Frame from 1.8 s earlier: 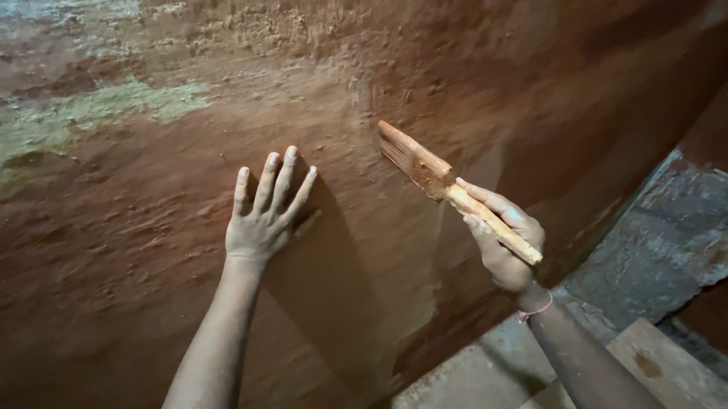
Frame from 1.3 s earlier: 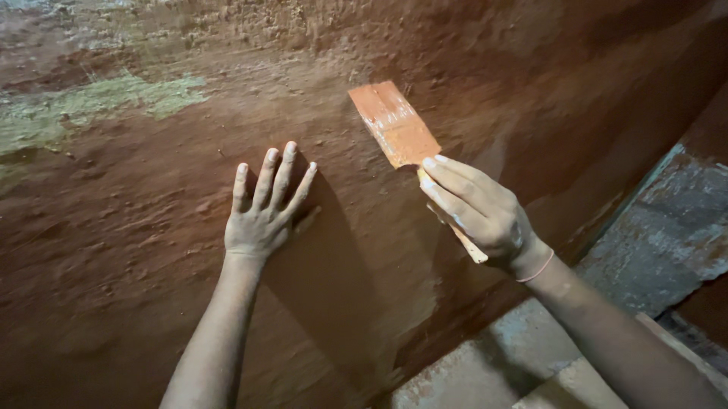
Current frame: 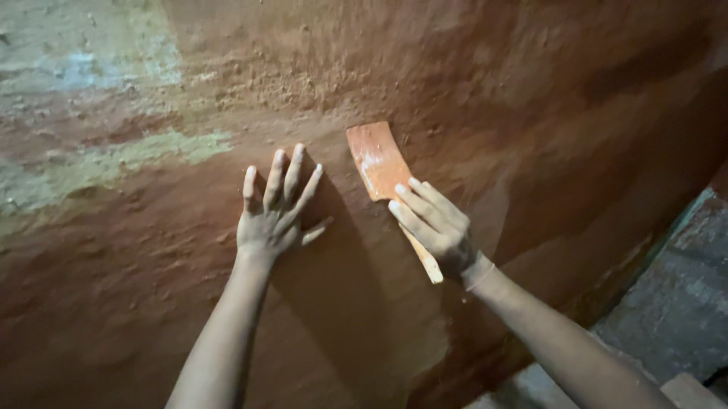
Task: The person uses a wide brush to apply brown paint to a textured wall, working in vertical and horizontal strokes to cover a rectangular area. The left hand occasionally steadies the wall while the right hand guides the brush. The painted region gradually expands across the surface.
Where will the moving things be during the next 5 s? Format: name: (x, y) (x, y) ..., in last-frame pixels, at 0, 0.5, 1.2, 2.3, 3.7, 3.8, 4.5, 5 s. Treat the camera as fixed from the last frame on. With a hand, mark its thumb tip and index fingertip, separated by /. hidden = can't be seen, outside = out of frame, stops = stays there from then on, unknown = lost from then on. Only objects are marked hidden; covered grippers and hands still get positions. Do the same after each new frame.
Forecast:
wide paintbrush with wooden handle: (392, 193) (410, 231) (397, 194) (411, 259) (435, 345) (417, 345) outside outside
left hand: (332, 216)/(319, 163) (334, 207)/(321, 158) (333, 213)/(321, 163) (320, 246)/(311, 207) (274, 390)/(250, 341) (266, 388)/(240, 343) outside outside
right hand: (401, 217)/(395, 200) (428, 253)/(412, 229) (415, 222)/(401, 195) (410, 272)/(413, 261) (444, 359)/(452, 352) (426, 359)/(435, 353) outside outside

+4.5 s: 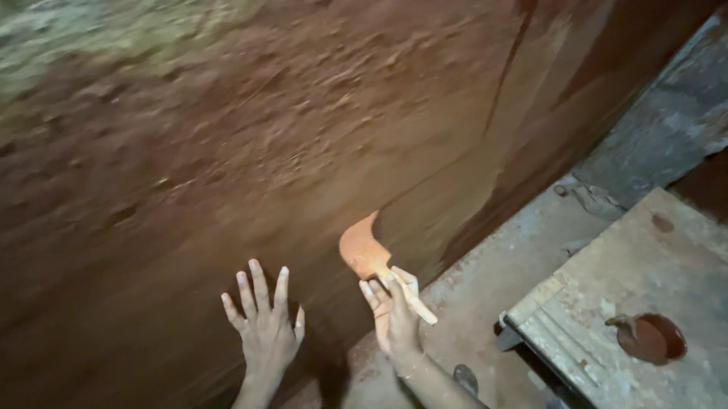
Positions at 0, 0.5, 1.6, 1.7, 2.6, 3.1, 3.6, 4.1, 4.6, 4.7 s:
wide paintbrush with wooden handle: (378, 266) (307, 339) (123, 376) outside outside outside (638, 89) (545, 174) (547, 165) (547, 163)
left hand: (301, 308)/(283, 269) (249, 347)/(242, 300) (248, 339)/(227, 313) (251, 335)/(229, 311) (347, 261)/(343, 236) (419, 198)/(423, 158) (448, 178)/(452, 136) (487, 221)/(463, 194) (535, 177)/(538, 180) (543, 175)/(543, 179)
right hand: (392, 280)/(395, 270) (315, 349)/(317, 336) (141, 375)/(91, 384) (24, 384)/outside (487, 95)/(480, 49) outside (653, 105)/(661, 95) (542, 185)/(546, 177) (553, 179)/(555, 168) (553, 174)/(557, 158)

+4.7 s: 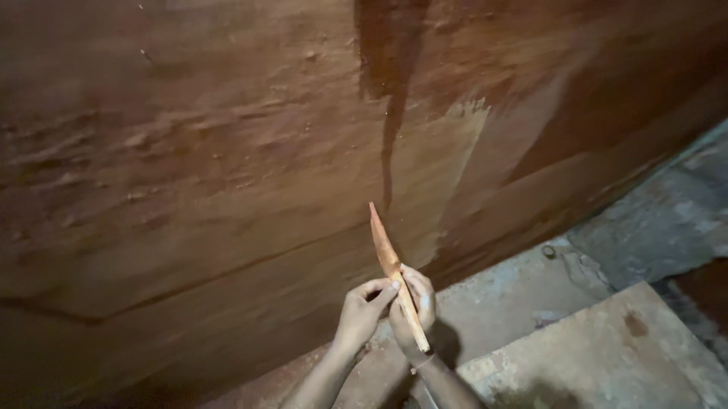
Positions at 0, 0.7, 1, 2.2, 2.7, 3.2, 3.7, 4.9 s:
wide paintbrush with wooden handle: (395, 274) (410, 277) (394, 277) (400, 281) (384, 287) (384, 282) (388, 285) (364, 291)
left hand: (393, 285)/(401, 286) (284, 253)/(288, 203) (280, 245)/(284, 202) (281, 241)/(286, 204) (322, 269)/(282, 234) (330, 287)/(276, 253) (326, 287)/(268, 261) (318, 291)/(261, 264)
right hand: (400, 288)/(406, 272) (403, 287)/(416, 271) (387, 286)/(400, 270) (394, 292)/(404, 277) (377, 295)/(385, 280) (377, 292)/(386, 278) (381, 294)/(391, 279) (359, 302)/(367, 287)

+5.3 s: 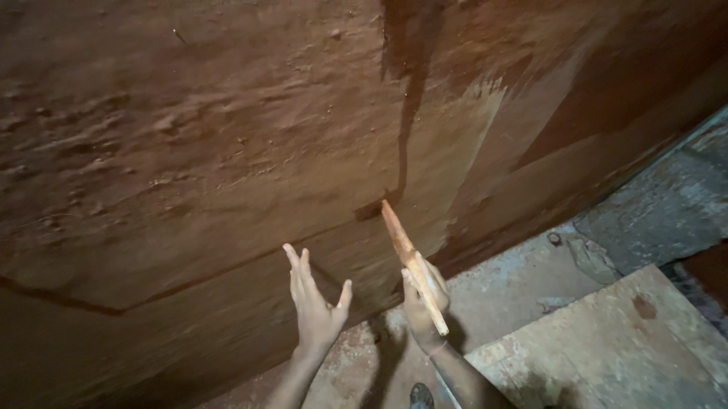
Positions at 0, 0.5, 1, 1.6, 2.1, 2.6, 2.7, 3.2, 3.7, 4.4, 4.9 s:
wide paintbrush with wooden handle: (412, 262) (407, 263) (407, 259) (389, 270) (368, 279) (365, 279) stops
left hand: (349, 282)/(298, 249) (340, 281)/(283, 248) (339, 279)/(280, 249) (334, 282)/(272, 251) (328, 283)/(273, 253) (324, 285)/(268, 253) (322, 285)/(269, 253) (323, 285)/(272, 253) (319, 285)/(263, 255) stops
right hand: (405, 272)/(412, 257) (400, 274)/(407, 262) (401, 270)/(410, 258) (383, 279)/(391, 265) (365, 287)/(374, 272) (359, 288)/(366, 274) (361, 288)/(370, 272) (355, 290)/(364, 275) stops

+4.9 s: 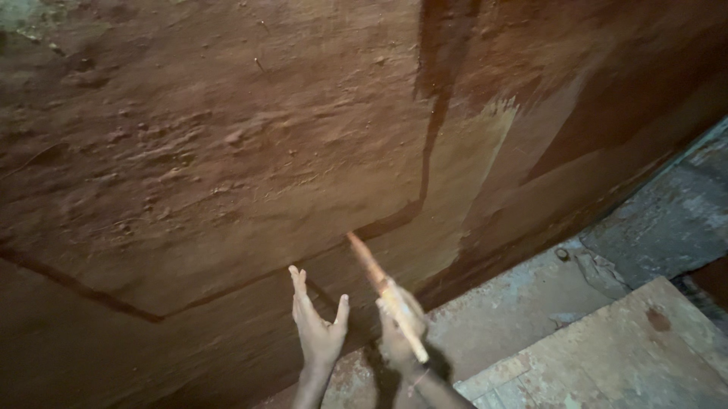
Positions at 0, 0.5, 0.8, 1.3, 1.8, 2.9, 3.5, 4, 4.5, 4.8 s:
wide paintbrush with wooden handle: (387, 292) (381, 296) (402, 284) (412, 282) (400, 288) (419, 279) (390, 292) (375, 297) (365, 299) (430, 272)
left hand: (344, 296)/(290, 269) (343, 296)/(291, 268) (346, 297)/(290, 268) (351, 297)/(306, 267) (354, 295)/(298, 265) (337, 298)/(281, 271) (317, 308)/(261, 277) (311, 314)/(266, 281) (312, 316)/(265, 282) (329, 313)/(278, 280)
right hand: (383, 299)/(388, 286) (377, 304)/(386, 286) (397, 294)/(405, 281) (405, 293)/(414, 279) (395, 299)/(403, 284) (411, 288)/(420, 276) (381, 300)/(391, 289) (368, 307)/(377, 294) (358, 310)/(367, 297) (424, 281)/(432, 272)

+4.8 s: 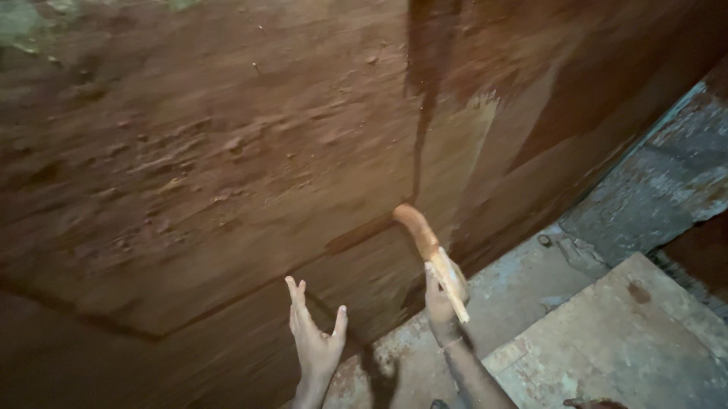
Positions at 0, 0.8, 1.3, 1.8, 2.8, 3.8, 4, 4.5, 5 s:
wide paintbrush with wooden handle: (435, 257) (424, 259) (415, 271) (358, 298) (376, 292) (343, 311) (356, 302) (334, 311) (316, 328)
left hand: (341, 308)/(288, 281) (361, 293)/(309, 273) (350, 295)/(295, 272) (328, 307)/(284, 282) (318, 314)/(262, 289) (300, 315)/(236, 292) (290, 322)/(229, 296) (285, 325)/(231, 298) (285, 326)/(224, 301)
right hand: (429, 266)/(436, 257) (421, 269)/(426, 256) (409, 278)/(414, 265) (355, 309)/(361, 293) (369, 301)/(377, 288) (341, 320)/(346, 301) (350, 311)/(357, 295) (331, 325)/(338, 308) (313, 337)/(319, 318)

